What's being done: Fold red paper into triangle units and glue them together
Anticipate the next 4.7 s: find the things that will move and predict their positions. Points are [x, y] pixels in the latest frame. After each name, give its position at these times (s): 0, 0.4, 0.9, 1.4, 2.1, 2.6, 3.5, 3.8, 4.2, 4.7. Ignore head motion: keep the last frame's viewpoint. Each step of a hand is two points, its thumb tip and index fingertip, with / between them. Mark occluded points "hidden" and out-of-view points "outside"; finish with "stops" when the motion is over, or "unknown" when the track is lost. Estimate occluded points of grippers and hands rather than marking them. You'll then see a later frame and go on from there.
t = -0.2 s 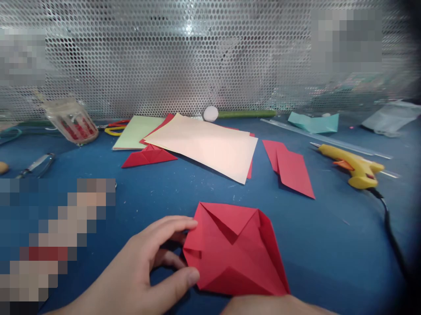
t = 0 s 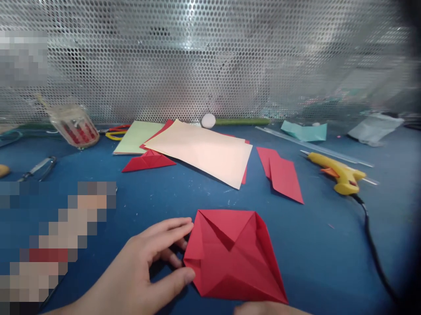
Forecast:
red origami paper: [234, 258] [229, 258] [205, 264] [209, 261] [212, 265] [211, 266] [205, 270] [205, 271] [208, 266] [210, 265]
left hand: [190, 263]/[199, 225] [187, 242]/[187, 227] [190, 294]/[192, 229] [183, 284]/[194, 239] [175, 290]/[188, 272] unknown
right hand: outside [244, 255]/[223, 219] [207, 288]/[194, 226] [223, 224]/[213, 231] [216, 240]/[198, 220] [220, 233]/[198, 225] [213, 249]/[184, 232] [211, 249]/[184, 226] [210, 233]/[196, 224] [207, 225]/[197, 215]

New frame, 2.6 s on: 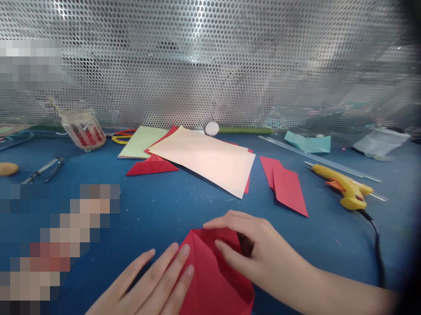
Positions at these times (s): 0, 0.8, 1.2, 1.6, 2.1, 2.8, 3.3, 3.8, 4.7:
right hand: [222, 243]/[200, 234] [215, 260]/[185, 240] [213, 259]/[186, 234] [212, 242]/[198, 232] [209, 234]/[199, 223] [222, 240]/[191, 231] [222, 252]/[196, 246] [217, 250]/[195, 246] [216, 241]/[195, 236]

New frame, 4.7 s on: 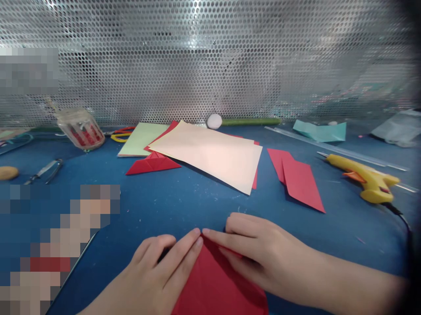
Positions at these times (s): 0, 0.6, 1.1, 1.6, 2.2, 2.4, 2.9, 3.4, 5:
left hand: [159, 274]/[199, 244] [157, 271]/[197, 248] [168, 271]/[198, 244] [171, 275]/[198, 244] [180, 290]/[205, 243] [184, 296]/[205, 243] [178, 285]/[203, 241] [182, 291]/[203, 244] [187, 299]/[204, 245]
right hand: [223, 244]/[200, 237] [223, 247]/[197, 237] [223, 253]/[199, 239] [222, 251]/[197, 238] [238, 250]/[206, 256] [237, 243]/[204, 246] [239, 246]/[205, 251] [236, 266]/[207, 256] [241, 254]/[225, 250]

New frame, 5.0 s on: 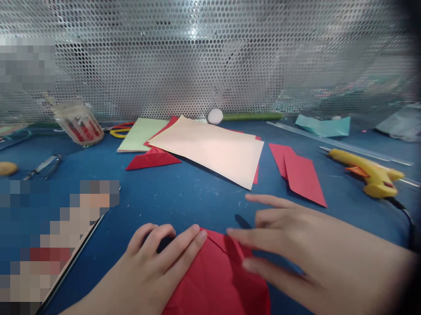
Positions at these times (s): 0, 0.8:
left hand: [187, 291]/[204, 239] [166, 265]/[203, 242]
right hand: [241, 247]/[225, 244] outside/[216, 280]

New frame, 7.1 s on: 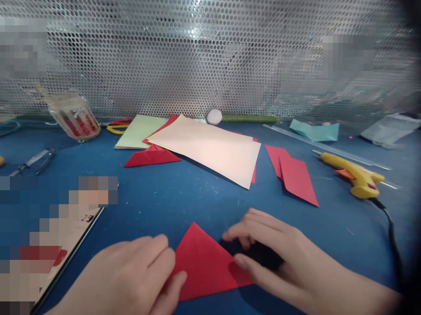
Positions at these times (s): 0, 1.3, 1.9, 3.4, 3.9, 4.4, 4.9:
red origami paper: [203, 265] [209, 271] [208, 270] [207, 276] [211, 277] [212, 270] [214, 266]
left hand: [169, 258]/[166, 278] [180, 248]/[194, 265] [169, 255]/[195, 270] [176, 259]/[200, 275] [189, 272]/[210, 266] unknown
right hand: [240, 250]/[226, 251] [230, 246]/[223, 263] [238, 262]/[213, 269] [230, 245]/[212, 251] [231, 245]/[220, 260] [238, 242]/[230, 261] [247, 267]/[231, 277]

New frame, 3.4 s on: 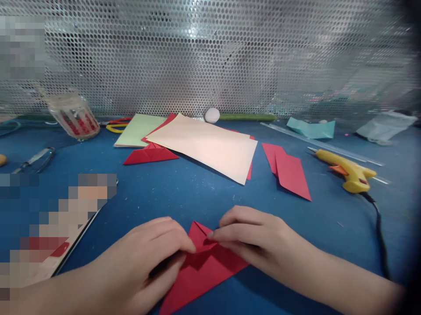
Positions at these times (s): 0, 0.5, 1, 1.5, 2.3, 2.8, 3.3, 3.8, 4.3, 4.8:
red origami paper: [201, 264] [204, 266] [206, 259] [208, 256] [209, 251] [206, 250] stops
left hand: [172, 250]/[194, 263] [185, 262]/[203, 255] unknown
right hand: [223, 236]/[206, 242] [225, 236]/[214, 250] [231, 233]/[223, 251] [238, 254]/[224, 266] [223, 228]/[213, 233] [238, 250]/[222, 255] [241, 257]/[221, 258] [249, 262]/[222, 260] [232, 253]/[215, 255] [228, 248]/[213, 252]

